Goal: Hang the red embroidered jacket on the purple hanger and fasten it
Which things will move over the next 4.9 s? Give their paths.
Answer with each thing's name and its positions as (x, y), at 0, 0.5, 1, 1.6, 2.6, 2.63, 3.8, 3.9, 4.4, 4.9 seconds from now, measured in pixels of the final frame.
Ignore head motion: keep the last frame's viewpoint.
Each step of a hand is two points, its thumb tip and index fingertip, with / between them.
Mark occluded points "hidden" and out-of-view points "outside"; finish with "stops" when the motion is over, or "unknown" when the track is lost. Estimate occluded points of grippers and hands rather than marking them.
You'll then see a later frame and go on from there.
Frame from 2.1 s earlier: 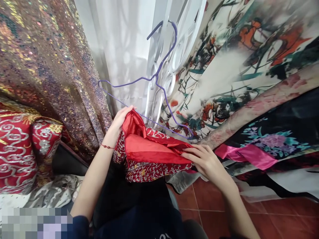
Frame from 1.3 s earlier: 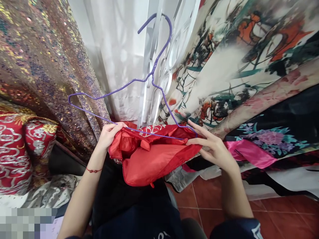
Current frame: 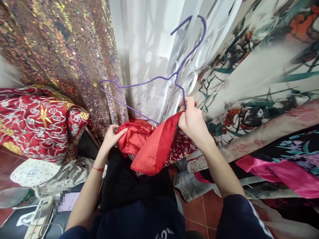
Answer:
red embroidered garment with satin waistband: (152, 145) (152, 141) (150, 135) (156, 135) (153, 130) (153, 130) (158, 133) (158, 133) (159, 134) (165, 131)
purple wire hanger: (175, 77) (176, 79) (179, 77) (182, 78) (175, 76) (175, 75) (181, 78) stops
left hand: (126, 130)/(120, 128) (111, 105)/(113, 110) (99, 77)/(96, 87) (132, 96)/(130, 91) (127, 85)/(121, 87) (128, 86)/(122, 87) (135, 111)/(132, 109) (138, 111)/(132, 109) (135, 103)/(131, 113) (141, 99)/(130, 113)
right hand: (183, 114)/(177, 102) (186, 114)/(180, 107) (187, 115)/(183, 107) (192, 121)/(190, 100) (188, 114)/(186, 112) (186, 115)/(182, 112) (135, 97)/(134, 101) (134, 98)/(135, 101) (132, 98)/(133, 98) (142, 142)/(139, 141)

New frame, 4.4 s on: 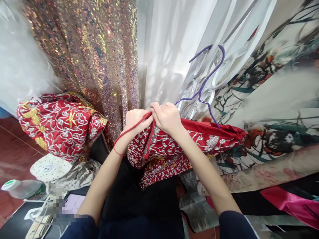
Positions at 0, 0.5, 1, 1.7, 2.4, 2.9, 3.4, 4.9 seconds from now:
red embroidered garment with satin waistband: (172, 146) (178, 144) (182, 144) (183, 143) (184, 143) stops
left hand: (151, 113)/(146, 122) (157, 110)/(145, 122) (158, 111)/(149, 123) (157, 112)/(148, 124) (158, 111)/(144, 123) (159, 111)/(149, 125) (156, 111)/(145, 125) (158, 113)/(146, 125)
right hand: (150, 109)/(149, 108) (152, 151)/(149, 150) (135, 155)/(135, 156) (145, 149)/(144, 152) (145, 151)/(147, 152) (148, 147)/(150, 149) (148, 151)/(146, 156) (149, 152)/(151, 155)

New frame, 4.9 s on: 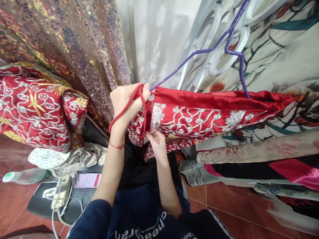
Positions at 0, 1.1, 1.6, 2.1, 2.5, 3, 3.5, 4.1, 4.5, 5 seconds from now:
red embroidered garment with satin waistband: (189, 119) (192, 119) (190, 120) (193, 119) (193, 120) (185, 116) (186, 116) (181, 122) (181, 119) (178, 116)
right hand: (146, 133)/(149, 135) (147, 133)/(147, 135) (146, 131)/(145, 137) (147, 127)/(149, 132) (144, 133)/(145, 132) (142, 128)/(140, 131) (147, 122)/(143, 124) (142, 100)/(141, 105) (141, 104)/(141, 107) (132, 118)/(138, 127)

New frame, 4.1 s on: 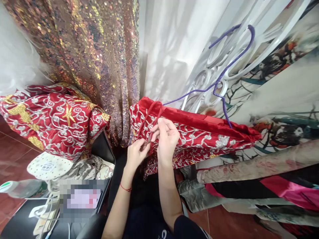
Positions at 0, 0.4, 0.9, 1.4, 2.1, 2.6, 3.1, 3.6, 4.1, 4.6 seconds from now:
red embroidered garment with satin waistband: (187, 138) (188, 135) (184, 133) (185, 133) (185, 133) (185, 132) (184, 135) (180, 133) (182, 129) (180, 132)
left hand: (149, 144)/(146, 149) (152, 125)/(150, 119) (149, 144)/(149, 146) (150, 137)/(152, 134) (150, 144)/(155, 144) (153, 131)/(148, 122) (188, 111)/(182, 112) (167, 109)/(164, 110) (151, 82)/(145, 85) (147, 97)/(138, 94)
right hand: (160, 118)/(157, 122) (158, 121)/(156, 123) (148, 131)/(152, 139) (155, 142)/(151, 142) (149, 152)/(144, 154) (224, 148)/(220, 143) (245, 128)/(242, 128) (238, 116)/(235, 111) (248, 130)/(244, 132) (248, 112)/(257, 127)

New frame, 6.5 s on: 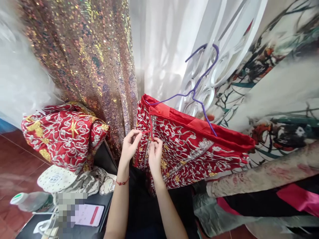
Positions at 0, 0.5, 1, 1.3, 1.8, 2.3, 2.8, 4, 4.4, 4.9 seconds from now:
red embroidered garment with satin waistband: (183, 147) (185, 148) (186, 149) (185, 149) (185, 147) (183, 146) (183, 147) (182, 147) (177, 148) (176, 145)
left hand: (141, 134)/(142, 135) (144, 126)/(143, 126) (145, 134)/(142, 135) (142, 133)/(143, 133) (145, 134)/(141, 142) (143, 132)/(138, 143) (141, 132)/(143, 133) (141, 109)/(141, 110) (142, 112)/(144, 111) (146, 111)/(148, 112)
right hand: (152, 143)/(150, 139) (138, 149)/(137, 153) (147, 124)/(146, 127) (144, 127)/(143, 135) (149, 128)/(148, 120) (150, 137)/(148, 137) (150, 129)/(146, 128) (162, 118)/(158, 123) (152, 117)/(151, 121) (162, 113)/(160, 118)

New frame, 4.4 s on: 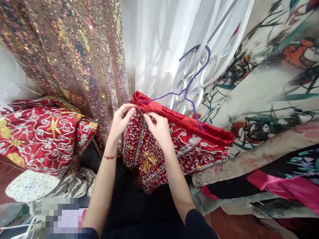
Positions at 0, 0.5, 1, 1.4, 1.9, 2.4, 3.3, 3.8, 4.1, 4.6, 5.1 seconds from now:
red embroidered garment with satin waistband: (169, 145) (168, 141) (166, 145) (165, 150) (168, 147) (168, 150) (172, 149) (176, 148) (171, 147) (170, 145) (158, 150)
left hand: (135, 109)/(137, 108) (139, 109)/(141, 110) (135, 106)/(135, 105) (148, 127)/(144, 125) (144, 115)/(142, 116) (133, 102)/(133, 102) (136, 104)/(133, 105) (133, 117)/(129, 118) (137, 112)/(133, 108) (134, 104)/(134, 108) (118, 130)/(118, 127)
right hand: (145, 115)/(144, 119) (156, 112)/(154, 116) (143, 124)/(141, 126) (145, 118)/(140, 117) (151, 115)/(148, 115) (163, 116)/(160, 117) (208, 140)/(232, 134) (229, 137)/(234, 131) (210, 129)/(218, 121) (216, 119)/(215, 126) (145, 138)/(143, 137)

